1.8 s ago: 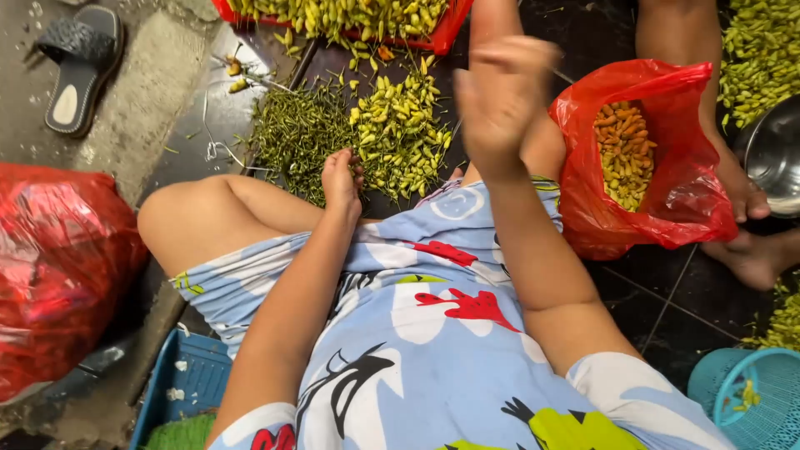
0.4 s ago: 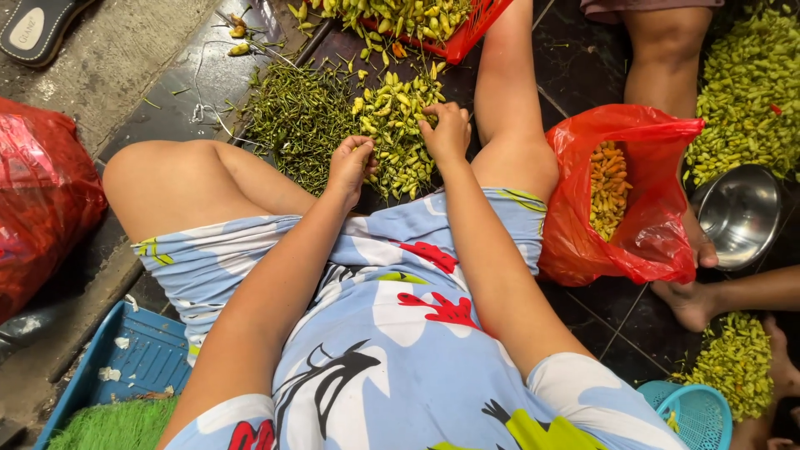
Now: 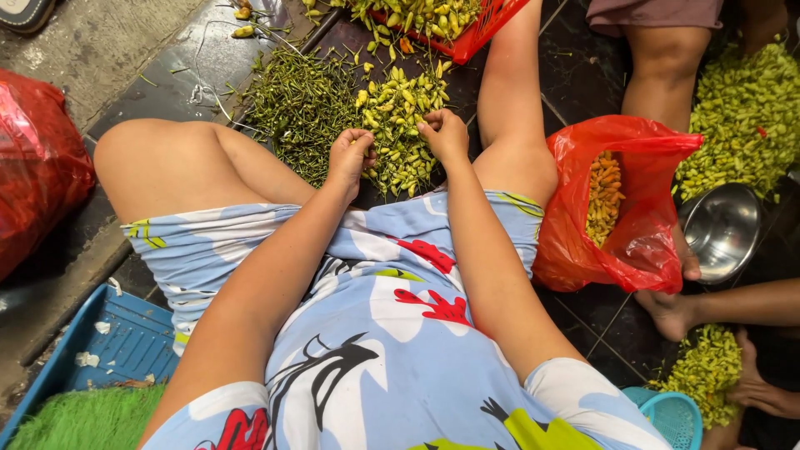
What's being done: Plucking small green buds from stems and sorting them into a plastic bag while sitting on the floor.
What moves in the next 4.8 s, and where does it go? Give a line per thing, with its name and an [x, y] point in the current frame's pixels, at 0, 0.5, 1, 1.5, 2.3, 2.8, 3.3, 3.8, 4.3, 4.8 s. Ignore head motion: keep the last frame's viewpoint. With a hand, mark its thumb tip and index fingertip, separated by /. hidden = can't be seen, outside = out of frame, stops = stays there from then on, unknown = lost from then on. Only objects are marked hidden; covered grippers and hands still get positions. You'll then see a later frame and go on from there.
handful of green chili buds: [369, 156] [363, 142] [382, 148] [356, 135] [365, 139] [356, 128] [357, 140] [362, 137] [381, 154] [375, 143]
left hand: [370, 137]/[369, 135] [377, 140]/[374, 132] [383, 126]/[388, 135] [353, 125]/[351, 119] [360, 116]/[365, 121] [371, 112]/[366, 111] [347, 109]/[352, 115] [348, 109]/[358, 110] [390, 126]/[393, 132] [393, 128]/[394, 132]
right hand: [419, 128]/[427, 121] [419, 116]/[411, 108] [390, 127]/[393, 145] [373, 131]/[380, 121] [380, 138]/[380, 149] [375, 106]/[382, 111] [375, 98]/[379, 92] [366, 94]/[370, 87] [395, 134]/[397, 125] [413, 112]/[408, 122]

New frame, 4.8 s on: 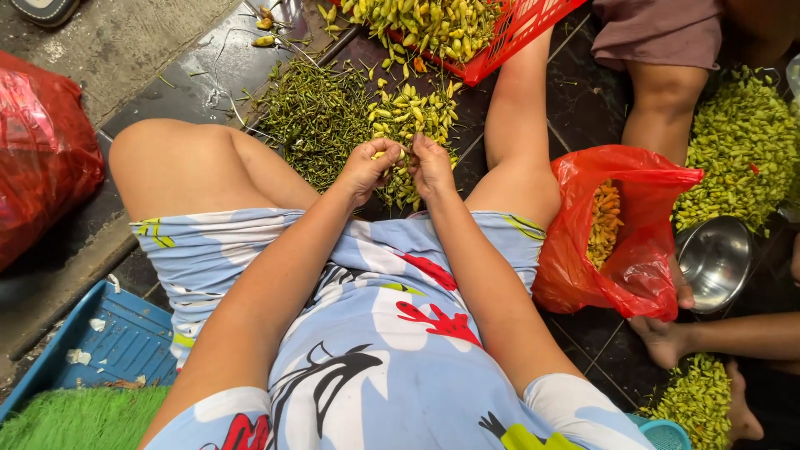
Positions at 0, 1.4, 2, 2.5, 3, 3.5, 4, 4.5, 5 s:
handful of green chili buds: [381, 159] [378, 168] [384, 163] [380, 163] [379, 156] [377, 155] [364, 150] [359, 150] [351, 139]
left hand: [399, 146]/[400, 150] [385, 141]/[388, 143] [399, 149]/[399, 148] [381, 133]/[385, 138] [396, 143]/[393, 142] [390, 136]/[389, 140] [359, 118]/[360, 125] [349, 115]/[354, 127] [343, 104]/[353, 112]
right hand: [418, 132]/[413, 141] [441, 119]/[442, 107] [401, 146]/[402, 146] [430, 145]/[436, 143] [406, 139]/[401, 132] [407, 134]/[406, 145] [410, 207]/[444, 144] [422, 145]/[437, 114] [434, 134]/[448, 101]

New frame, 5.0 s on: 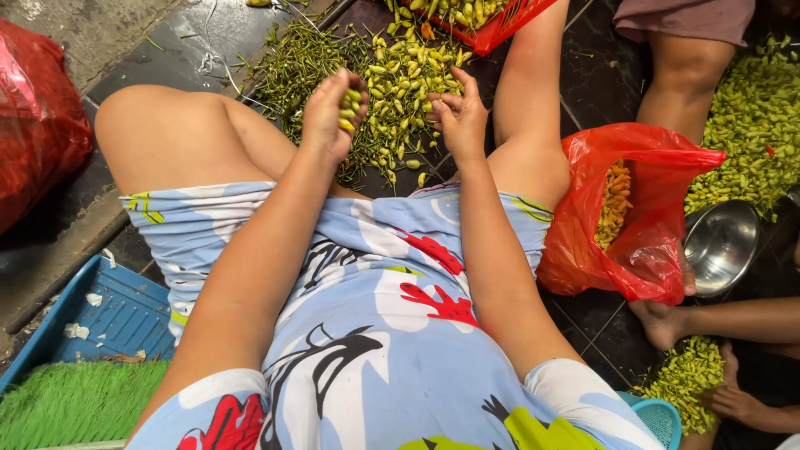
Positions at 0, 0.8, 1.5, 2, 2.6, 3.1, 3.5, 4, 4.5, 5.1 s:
handful of green chili buds: [350, 110] [382, 132] [379, 130] [381, 140] [523, 167] [662, 193] hidden hidden hidden hidden
left hand: [342, 71]/[353, 80] [401, 115]/[399, 123] [401, 118]/[395, 118] [390, 109]/[389, 111] [457, 175]/[484, 136] [372, 174]/[370, 175] [357, 135]/[356, 125] [349, 109]/[342, 88] [360, 107]/[356, 100] [374, 135]/[368, 123]
right hand: [438, 105]/[455, 69] [418, 103]/[410, 124] [409, 140]/[416, 134] [403, 134]/[422, 104] [439, 119]/[424, 120] [704, 185]/[697, 172] [681, 202]/[690, 203] [391, 171]/[379, 132] [413, 113]/[412, 94] [423, 144]/[425, 126]

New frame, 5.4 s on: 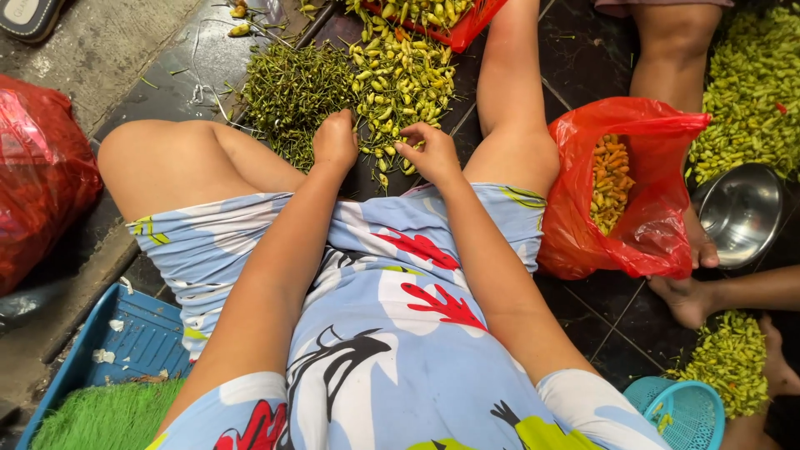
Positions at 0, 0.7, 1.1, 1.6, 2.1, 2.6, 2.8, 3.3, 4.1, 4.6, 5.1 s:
handful of green chili buds: hidden hidden hidden [357, 135] [346, 129] [356, 134] [342, 129] [353, 133] [350, 132] [331, 114] [332, 120]
left hand: [351, 133]/[347, 124] [377, 147]/[379, 143] [360, 119]/[362, 119] [373, 132]/[370, 131] [363, 124]/[357, 120] [359, 112]/[360, 119] [350, 110]/[347, 108] [372, 134]/[367, 130] [369, 132]/[364, 129] [345, 110]/[342, 109] [331, 97]/[327, 98]
right hand: [398, 149]/[402, 133] [385, 125]/[389, 119] [386, 156]/[397, 151] [378, 141]/[382, 146] [378, 159]/[382, 154] [378, 133]/[376, 143] [364, 173]/[372, 158] [368, 137]/[372, 140] [374, 141]/[375, 137] [366, 146]/[370, 148] [355, 157]/[354, 149]

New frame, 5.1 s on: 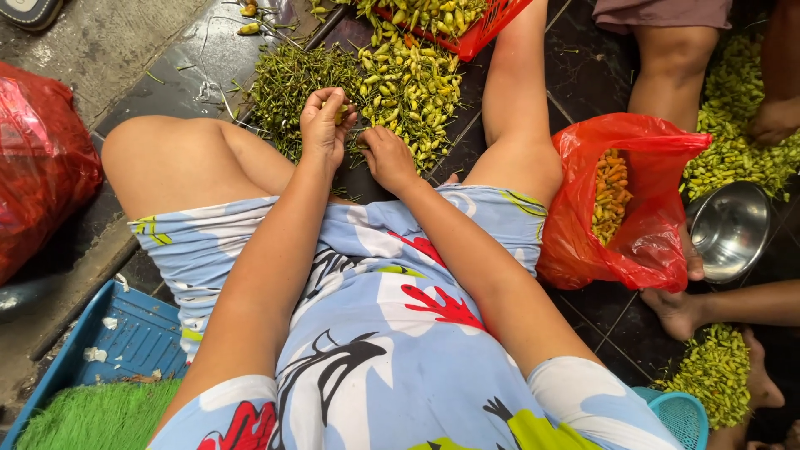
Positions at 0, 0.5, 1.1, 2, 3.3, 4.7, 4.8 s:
handful of green chili buds: [340, 114] [326, 114] [348, 130] [359, 138] [352, 130] stops
left hand: [339, 90]/[335, 92] [341, 98]/[334, 99] [359, 111]/[352, 114] [368, 119]/[367, 116] [356, 110]/[362, 111] [365, 109]/[366, 112] [358, 104]/[360, 111]
right hand: [362, 151]/[361, 143] [379, 130]/[378, 118] [371, 133]/[375, 125] [393, 123]/[401, 120] [392, 126]/[394, 116] [399, 124]/[390, 117] [387, 135]/[388, 127]

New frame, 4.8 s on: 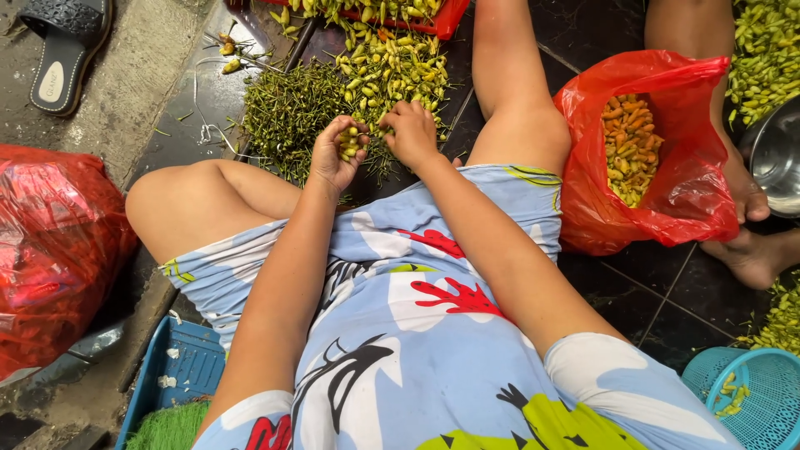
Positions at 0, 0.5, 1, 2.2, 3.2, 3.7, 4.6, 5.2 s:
handful of green chili buds: [350, 143] [345, 149] [356, 140] [365, 137] [342, 134] [359, 136] [355, 134] [370, 145]
left hand: [347, 115]/[351, 121] [345, 123]/[343, 123] [375, 133]/[370, 131] [362, 120]/[367, 129] [342, 112]/[340, 107] [378, 130]/[373, 123] [360, 119]/[367, 115] [371, 126]/[375, 127]
right hand: [386, 136]/[384, 128] [378, 148]/[379, 141] [374, 121]/[373, 128] [380, 128]/[371, 139] [398, 161]/[404, 144] [382, 140]/[386, 141] [400, 151]/[416, 145] [380, 137]/[382, 148]

